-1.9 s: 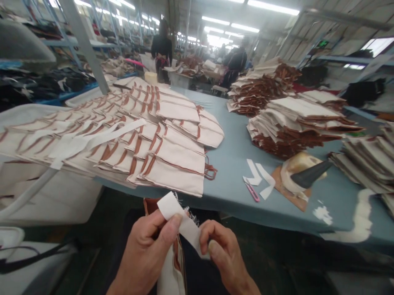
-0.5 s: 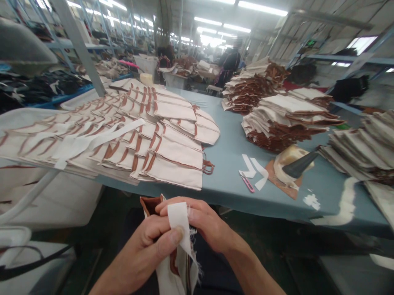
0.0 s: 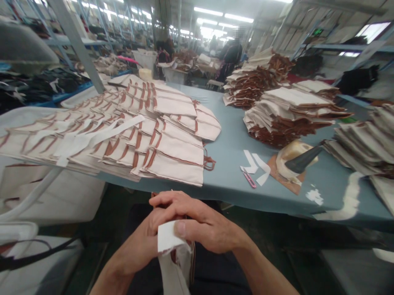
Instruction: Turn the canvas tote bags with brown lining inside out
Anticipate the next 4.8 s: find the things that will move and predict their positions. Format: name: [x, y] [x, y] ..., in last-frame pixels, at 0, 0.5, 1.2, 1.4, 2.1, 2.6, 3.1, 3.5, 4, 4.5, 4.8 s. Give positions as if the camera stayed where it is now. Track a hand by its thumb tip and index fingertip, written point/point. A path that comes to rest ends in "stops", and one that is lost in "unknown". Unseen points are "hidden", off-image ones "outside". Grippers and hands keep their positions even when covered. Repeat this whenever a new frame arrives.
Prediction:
cream canvas tote bag with brown lining: [177, 264] [178, 264] [152, 257] [159, 257] [167, 237] [167, 236] [168, 237] [168, 238] [168, 235] [174, 252] [181, 256]
left hand: [191, 235]/[187, 238] [184, 223]/[185, 222] [145, 229]/[148, 253] [156, 237]/[155, 247] [165, 219]/[168, 220] [163, 213]/[171, 212] [166, 215]/[170, 213] [168, 218]/[171, 216] [169, 220]/[167, 226] [169, 232]/[168, 242] [173, 235]/[173, 245]
right hand: [165, 231]/[156, 243] [167, 229]/[170, 237] [163, 234]/[162, 252] [164, 235]/[164, 253] [173, 209]/[173, 224] [175, 209]/[176, 222] [176, 207]/[175, 219] [174, 210]/[174, 223] [172, 215]/[175, 224] [156, 221]/[174, 225] [179, 194]/[183, 207]

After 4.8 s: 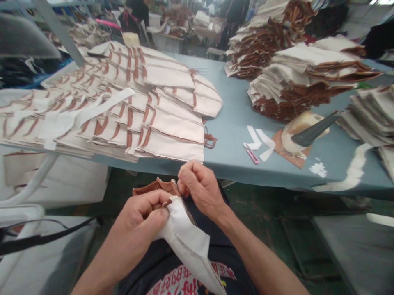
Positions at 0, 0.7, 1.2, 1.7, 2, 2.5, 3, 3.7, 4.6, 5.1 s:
cream canvas tote bag with brown lining: [182, 229] [182, 242] [183, 242] [183, 245] [179, 248] [183, 248] [180, 256] [188, 254] [185, 254] [159, 258]
left hand: [173, 210]/[174, 220] [168, 208]/[169, 215] [156, 209]/[173, 206] [156, 217]/[168, 215] [160, 209]/[157, 236] [174, 224]/[141, 246] [158, 230]/[149, 248] [165, 211]/[157, 230] [170, 208]/[162, 226] unknown
right hand: [176, 169]/[182, 184] [182, 209]/[193, 207] [168, 216]/[182, 212] [169, 217]/[174, 221] [180, 215]/[178, 229] [164, 235]/[177, 235] [159, 254]/[182, 228] [165, 217]/[190, 209] [169, 274]/[186, 213] [185, 198]/[186, 209]

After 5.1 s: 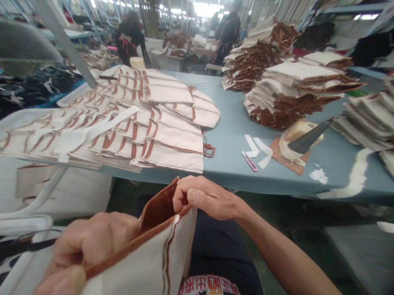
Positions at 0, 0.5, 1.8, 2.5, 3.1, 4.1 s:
cream canvas tote bag with brown lining: [157, 258] [162, 236] [190, 259] [183, 266] [182, 268] [181, 264]
right hand: [179, 202]/[183, 216] [176, 222]/[187, 224] [183, 235]/[196, 222] [162, 237]/[190, 221] [178, 232]/[191, 223] [175, 229]/[173, 228]

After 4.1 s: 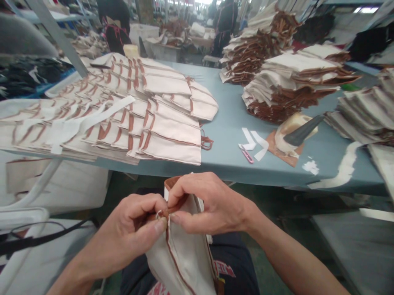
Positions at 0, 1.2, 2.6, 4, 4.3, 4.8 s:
cream canvas tote bag with brown lining: [180, 246] [177, 252] [183, 256] [179, 249] stops
left hand: [164, 215]/[155, 236] [167, 222]/[153, 239] [166, 227]/[157, 249] [164, 211]/[152, 227] [170, 217]/[160, 222] [165, 215]/[157, 232]
right hand: [174, 215]/[172, 214] [175, 209]/[178, 217] [172, 218]/[170, 223] [175, 203]/[173, 212] [174, 206]/[175, 211] [174, 211]/[176, 211]

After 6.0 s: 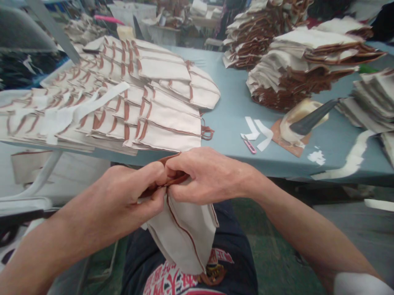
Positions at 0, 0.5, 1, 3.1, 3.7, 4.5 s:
cream canvas tote bag with brown lining: [180, 221] [190, 227] [179, 221] [160, 223] [167, 217] [186, 225]
right hand: [175, 189]/[182, 189] [181, 191]/[182, 191] [175, 194]/[182, 190] [175, 177]/[173, 189] [171, 189]/[176, 193] [173, 198]/[182, 194]

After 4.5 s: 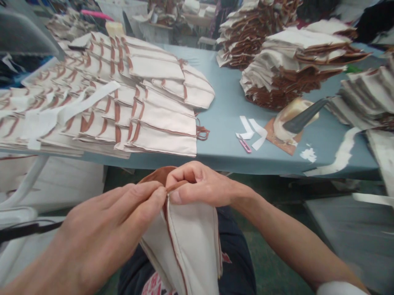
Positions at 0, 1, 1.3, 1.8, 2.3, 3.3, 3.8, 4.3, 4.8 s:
cream canvas tote bag with brown lining: [182, 234] [173, 220] [169, 234] [176, 226] [172, 232] [173, 224] [193, 235] [192, 231] [189, 234]
right hand: [167, 205]/[177, 200] [183, 190]/[174, 199] [186, 199]/[176, 214] [174, 192]/[176, 204] [164, 205]/[176, 209] [181, 194]/[191, 197] [169, 208]/[184, 205] [170, 209]/[186, 197] [168, 208]/[183, 199]

